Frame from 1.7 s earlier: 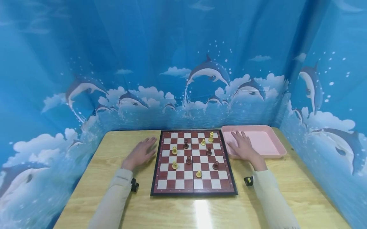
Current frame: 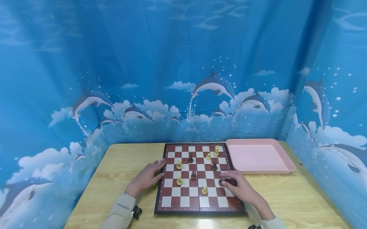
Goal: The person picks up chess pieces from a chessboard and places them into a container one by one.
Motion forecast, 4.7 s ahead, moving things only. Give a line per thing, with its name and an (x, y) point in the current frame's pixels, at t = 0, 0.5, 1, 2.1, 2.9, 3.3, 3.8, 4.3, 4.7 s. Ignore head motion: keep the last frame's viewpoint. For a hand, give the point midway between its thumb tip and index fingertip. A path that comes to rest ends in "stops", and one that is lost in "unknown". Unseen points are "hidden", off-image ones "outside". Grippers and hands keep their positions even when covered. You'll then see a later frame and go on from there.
dark brown chess pawn: (222, 182) (222, 182) (222, 182) (223, 180) (229, 176) (233, 174) (237, 171) (240, 168) (243, 166)
right hand: (220, 179) (220, 180) (219, 180) (222, 177) (229, 172) (233, 171) (237, 168) (241, 166) (244, 164)

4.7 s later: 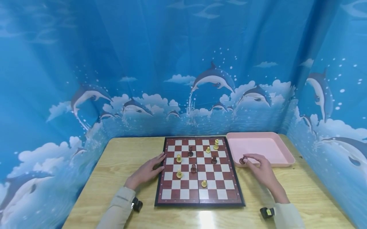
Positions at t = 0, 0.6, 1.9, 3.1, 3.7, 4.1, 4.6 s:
dark brown chess pawn: (243, 160) (246, 157) (244, 146) stops
right hand: (244, 158) (247, 155) (245, 143) (246, 142) (240, 146) (230, 149) (219, 153)

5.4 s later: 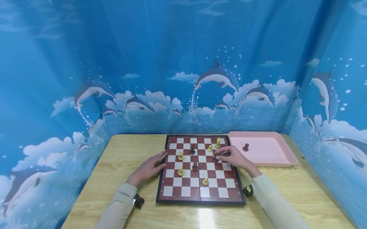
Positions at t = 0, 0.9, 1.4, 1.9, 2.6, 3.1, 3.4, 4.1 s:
dark brown chess pawn: (216, 158) (215, 158) (215, 159) (221, 155) (238, 152) (247, 150) (248, 150) (247, 154)
right hand: (215, 156) (215, 157) (215, 156) (221, 152) (238, 148) (247, 147) stops

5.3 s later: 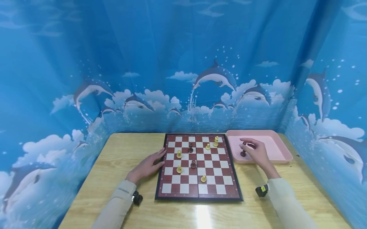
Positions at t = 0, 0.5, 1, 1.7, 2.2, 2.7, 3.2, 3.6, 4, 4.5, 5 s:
right hand: (240, 143) (232, 138) (224, 135) (218, 137) (215, 138) (215, 140) (216, 141) (215, 135) (214, 137) (219, 139) (220, 140)

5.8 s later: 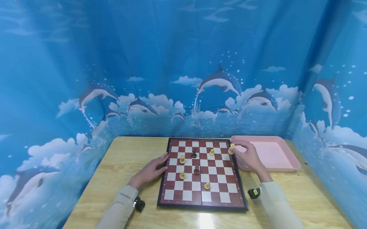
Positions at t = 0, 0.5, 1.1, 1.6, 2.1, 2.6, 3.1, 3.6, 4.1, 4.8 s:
tall cream chess piece: (231, 149) (235, 150) (242, 150) (249, 151) (255, 152) (258, 152) (260, 152) (260, 154) (258, 157) (257, 158)
right hand: (231, 146) (234, 147) (241, 147) (248, 148) (255, 150) (259, 149) (261, 149) (261, 150) (261, 149) (260, 144)

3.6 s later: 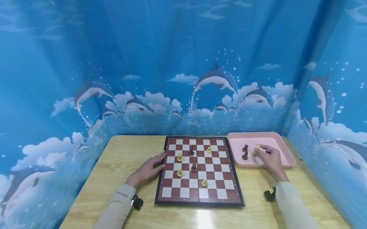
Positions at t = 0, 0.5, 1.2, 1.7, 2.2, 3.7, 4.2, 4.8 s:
right hand: (258, 147) (257, 146) (256, 141) (247, 143) (227, 156) (202, 182) (203, 183) (204, 177)

